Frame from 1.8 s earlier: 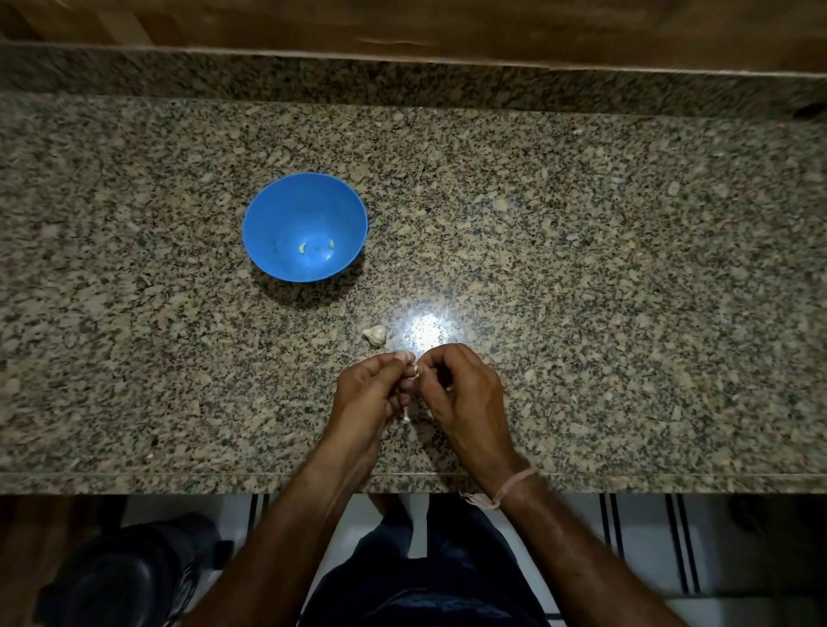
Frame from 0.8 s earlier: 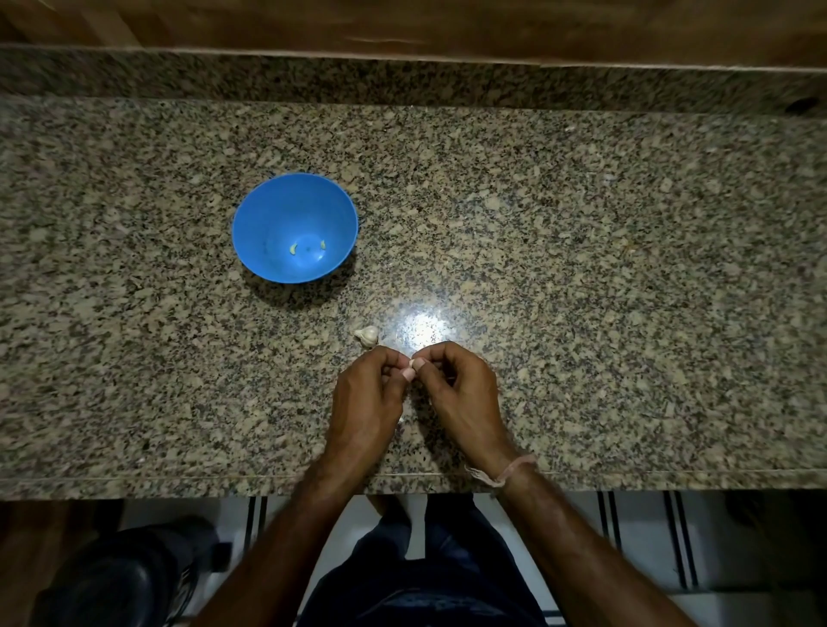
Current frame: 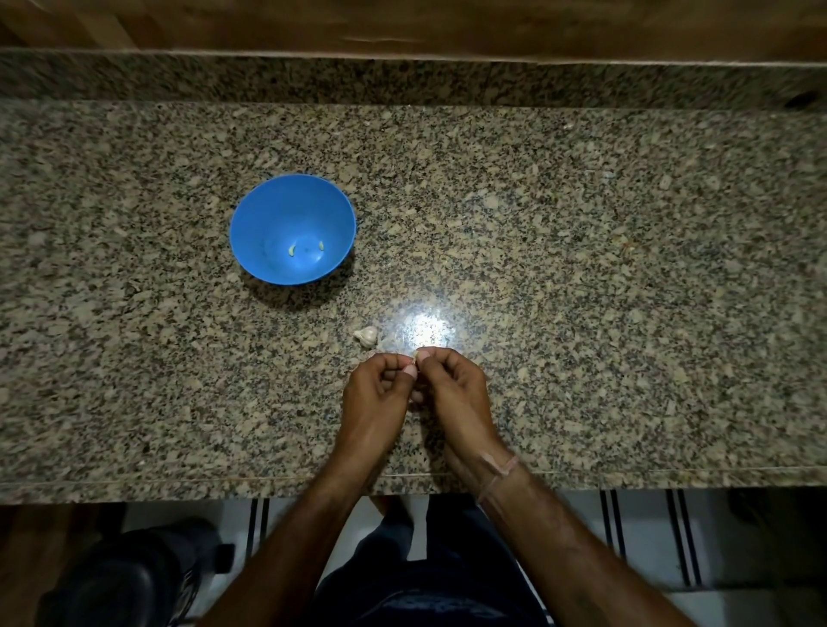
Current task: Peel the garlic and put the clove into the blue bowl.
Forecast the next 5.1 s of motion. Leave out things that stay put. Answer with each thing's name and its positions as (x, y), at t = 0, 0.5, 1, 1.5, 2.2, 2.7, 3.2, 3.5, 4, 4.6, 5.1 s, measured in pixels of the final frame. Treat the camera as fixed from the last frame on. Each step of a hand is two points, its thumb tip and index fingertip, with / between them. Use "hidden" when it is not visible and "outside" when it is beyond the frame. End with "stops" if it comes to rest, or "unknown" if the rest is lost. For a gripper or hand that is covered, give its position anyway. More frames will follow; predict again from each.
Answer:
garlic clove: (416, 359) (415, 354) (436, 343) (417, 355) (348, 376) hidden hidden hidden hidden hidden hidden
bits of papery garlic skin: (398, 420) (398, 420) (398, 420) (398, 420) (398, 420) (398, 420) (388, 412) (381, 408) (369, 399) (363, 414) (361, 413)
left hand: (408, 366)/(413, 365) (408, 358)/(414, 359) (409, 367)/(397, 376) (385, 371)/(386, 374) (336, 374)/(339, 373) (317, 396)/(310, 388) (407, 382)/(391, 358) (408, 372)/(410, 376) (359, 401)/(364, 405) (360, 416)/(362, 421) (366, 416)/(366, 423)
right hand: (422, 356)/(411, 360) (417, 353)/(411, 355) (439, 344)/(436, 350) (423, 352)/(417, 360) (356, 373)/(352, 372) (445, 391)/(436, 373) (438, 377)/(428, 355) (470, 380)/(462, 362) (408, 406)/(389, 390) (398, 407)/(411, 411) (399, 410)/(397, 412)

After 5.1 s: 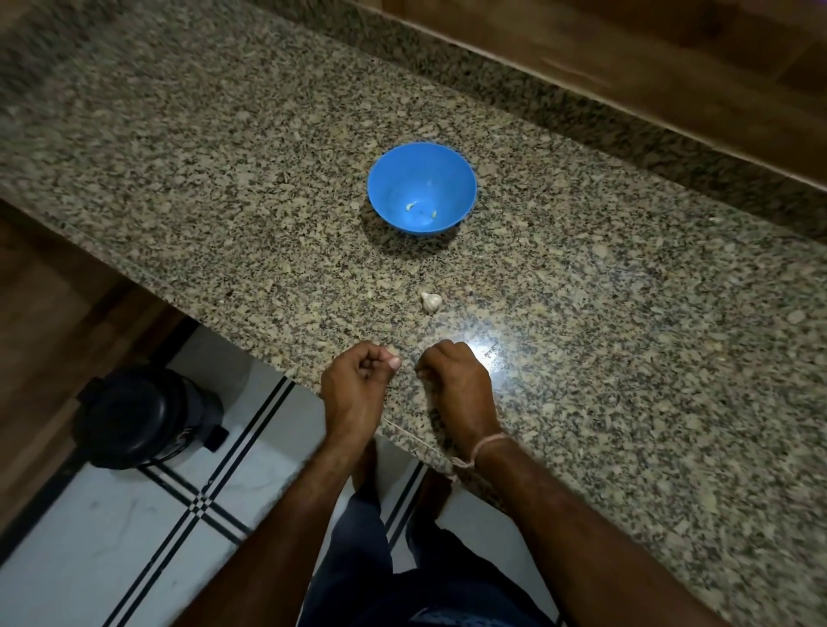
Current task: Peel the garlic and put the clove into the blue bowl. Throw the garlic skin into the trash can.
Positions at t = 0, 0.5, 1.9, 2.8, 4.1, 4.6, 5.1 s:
bits of papery garlic skin: (394, 354) (330, 365) (94, 423) hidden hidden hidden hidden
left hand: (396, 359)/(393, 364) (325, 362)/(321, 367) (75, 433)/(83, 440) (43, 401)/(71, 399) (339, 331)/(339, 298) (358, 298)/(362, 296) (401, 207)/(403, 205)
right hand: (424, 373)/(422, 373) (357, 362)/(351, 372) (106, 414)/(101, 415) (61, 406)/(79, 410) (390, 344)/(405, 320) (453, 320)/(453, 288) (452, 324)/(459, 283)

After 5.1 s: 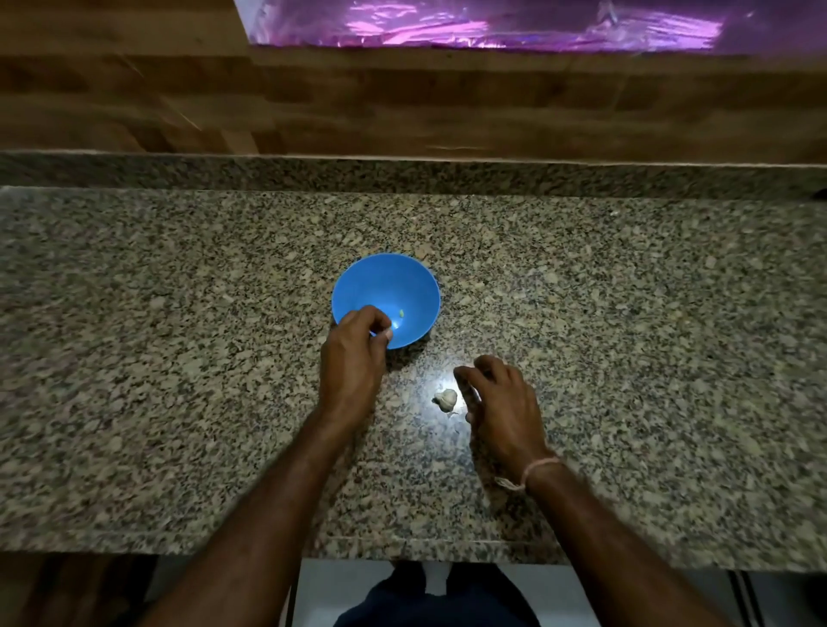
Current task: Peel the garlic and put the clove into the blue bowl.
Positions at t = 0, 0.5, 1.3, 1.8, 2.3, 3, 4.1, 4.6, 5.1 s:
small garlic bulb: (446, 399) (446, 399) (487, 388) (505, 388) (512, 393) (509, 398) (515, 395) (518, 393) (511, 399)
left hand: (384, 333)/(386, 331) (436, 378)/(430, 358) (478, 387)/(489, 371) (507, 391)/(506, 375) (510, 397)/(512, 385) (514, 403)/(514, 388) (512, 395)/(518, 372) (517, 393)/(519, 374) (509, 394)/(512, 377)
right hand: (474, 408)/(461, 368) (477, 411)/(472, 369) (501, 396)/(501, 376) (528, 396)/(522, 378) (531, 401)/(526, 383) (530, 407)/(520, 388) (531, 403)/(542, 390) (531, 405)/(544, 389) (521, 410)/(536, 398)

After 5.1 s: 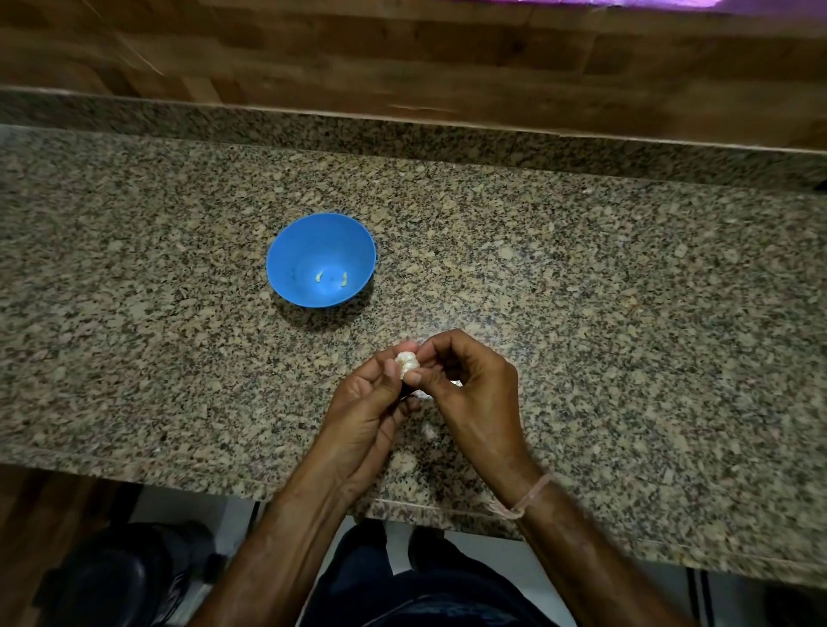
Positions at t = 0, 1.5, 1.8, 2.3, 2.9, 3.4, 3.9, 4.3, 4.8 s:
small garlic bulb: (407, 363) (371, 362) stops
garlic clove: hidden (411, 382) (412, 402) (409, 406) (407, 403) (403, 398) (405, 401) (400, 395) (396, 395)
left hand: (396, 356)/(414, 342) (370, 362)/(374, 350) (370, 374)/(359, 343) (376, 410)/(365, 397) (386, 396)/(388, 394) (399, 399)/(402, 402) (402, 398)/(399, 404) (398, 388)/(395, 402) (393, 391)/(391, 407)
right hand: (405, 373)/(420, 362) (409, 386)/(413, 383) (412, 407)/(412, 406) (422, 410)/(413, 412) (413, 407)/(410, 408) (406, 403)/(408, 402) (406, 403)/(406, 407) (401, 391)/(405, 406) (400, 391)/(406, 407)

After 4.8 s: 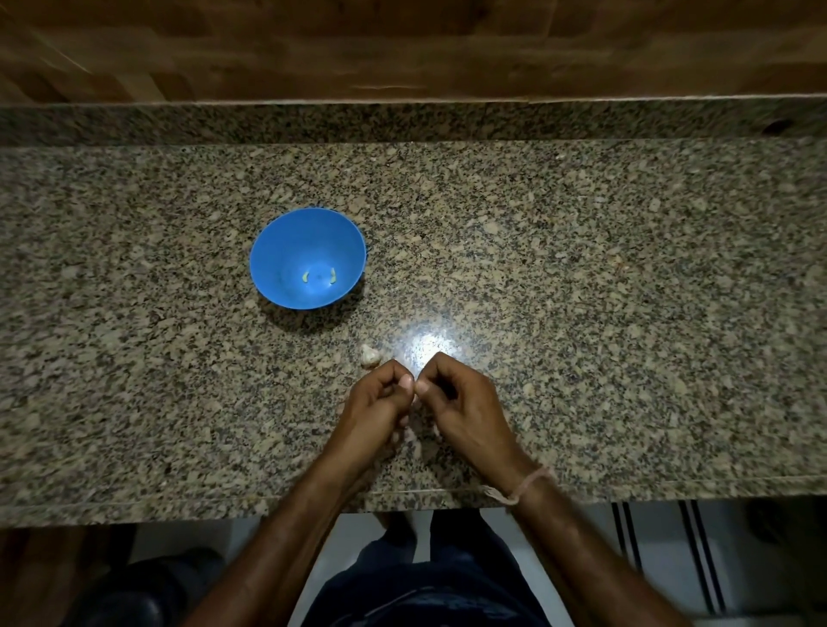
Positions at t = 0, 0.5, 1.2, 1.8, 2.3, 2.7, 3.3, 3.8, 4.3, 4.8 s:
garlic clove: (413, 385) (422, 379) (421, 391) (419, 391) (429, 404) (429, 404) (431, 403) (432, 403) stops
left hand: (409, 382)/(411, 398) (413, 371)/(414, 395) (414, 386)/(411, 410) (414, 384)/(411, 409) (421, 401)/(428, 424) (424, 393)/(424, 420) (421, 401)/(427, 424) (419, 399)/(421, 420) (430, 393)/(426, 411) (426, 394)/(428, 408)
right hand: (417, 381)/(426, 396) (422, 387)/(422, 403) (428, 400)/(426, 419) (425, 396)/(428, 414) (432, 402)/(431, 428) (428, 395)/(428, 428) (436, 399)/(439, 425) (441, 394)/(442, 425) (442, 386)/(447, 417) (446, 389)/(448, 414)

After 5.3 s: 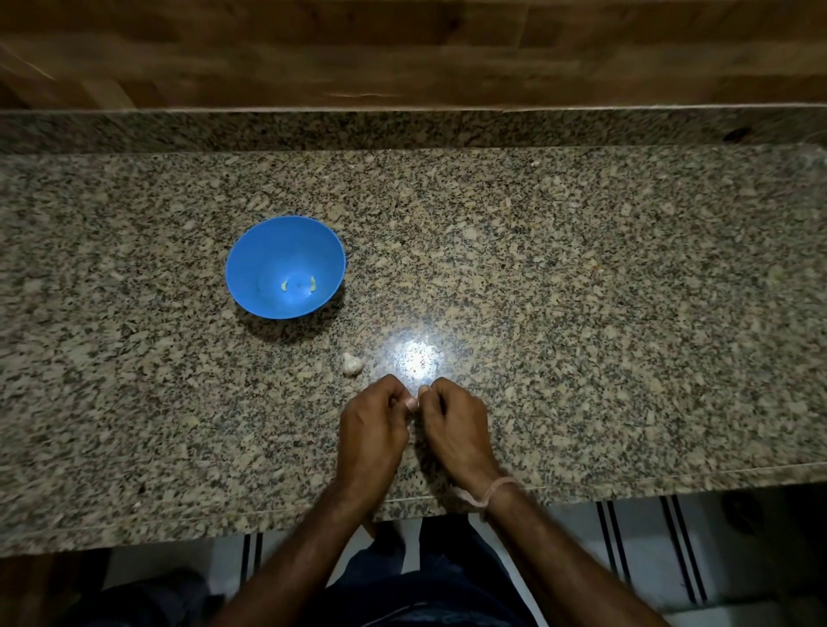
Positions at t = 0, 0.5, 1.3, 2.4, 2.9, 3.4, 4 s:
left hand: (406, 395)/(406, 410) (406, 394)/(405, 411) (400, 396)/(400, 411) (394, 391)/(396, 403) stops
right hand: (427, 387)/(433, 416) (424, 384)/(429, 409) (423, 386)/(427, 413) (419, 381)/(423, 408) (418, 384)/(420, 411) (416, 381)/(415, 411) (408, 392)/(409, 394)

